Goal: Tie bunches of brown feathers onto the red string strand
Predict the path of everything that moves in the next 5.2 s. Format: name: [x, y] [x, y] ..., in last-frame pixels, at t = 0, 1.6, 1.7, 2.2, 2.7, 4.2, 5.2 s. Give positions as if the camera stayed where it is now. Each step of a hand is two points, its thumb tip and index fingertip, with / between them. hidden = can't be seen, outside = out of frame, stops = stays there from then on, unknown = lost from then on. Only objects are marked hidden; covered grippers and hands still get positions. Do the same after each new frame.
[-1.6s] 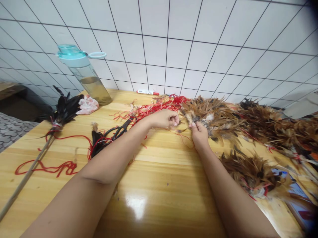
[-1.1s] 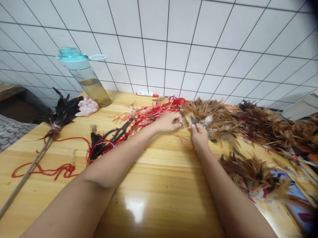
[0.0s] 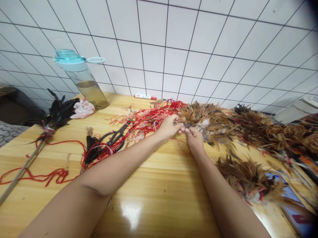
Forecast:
left hand: [183, 125]/[181, 124] [186, 128]/[183, 128] [185, 130]/[182, 130] [178, 122]/[179, 119] [172, 127]/[172, 128] [184, 128]/[183, 126] [175, 125]/[174, 126]
right hand: [186, 129]/[188, 135] [181, 131]/[181, 134] [182, 131]/[182, 136] [189, 129]/[188, 134] unknown

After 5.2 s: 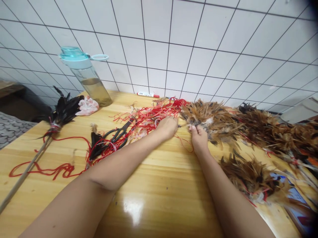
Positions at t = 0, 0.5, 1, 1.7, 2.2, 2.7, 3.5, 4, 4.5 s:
left hand: [177, 124]/[176, 124] [189, 128]/[187, 125] unknown

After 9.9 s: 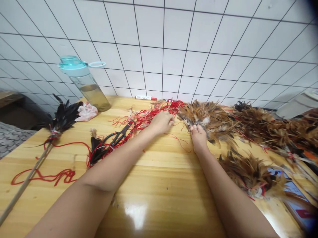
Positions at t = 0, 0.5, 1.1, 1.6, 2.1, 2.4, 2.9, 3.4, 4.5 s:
left hand: [173, 122]/[173, 123] [171, 121]/[173, 122] [154, 101]/[153, 104] [157, 112]/[156, 114] [154, 118]/[156, 119] [155, 115]/[156, 117] [158, 103]/[161, 106] [178, 120]/[179, 123] [180, 125]/[178, 127]

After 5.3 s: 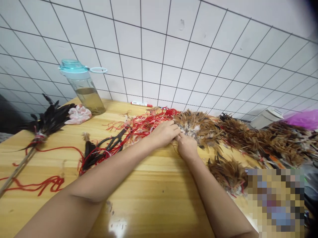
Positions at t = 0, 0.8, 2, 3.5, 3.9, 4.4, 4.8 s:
left hand: [178, 135]/[175, 136] [172, 132]/[172, 134] [179, 136]/[181, 139] [175, 137]/[174, 140] [173, 133]/[170, 132] [171, 132]/[172, 135] [171, 130]/[170, 135]
right hand: [178, 139]/[176, 139] [172, 140]/[171, 145] [179, 134]/[182, 136] [180, 133]/[182, 135] [178, 136]/[180, 137] stops

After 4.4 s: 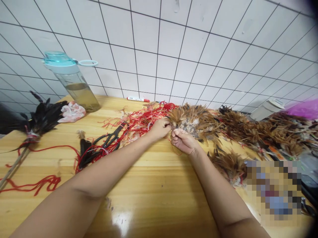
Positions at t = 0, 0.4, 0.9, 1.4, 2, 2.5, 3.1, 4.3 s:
left hand: [169, 126]/[170, 130] [169, 125]/[169, 130] [169, 127]/[173, 127] [167, 127]/[171, 128] [177, 130]/[175, 135] [172, 129]/[174, 134] [177, 133]/[177, 135] [177, 129]/[179, 132]

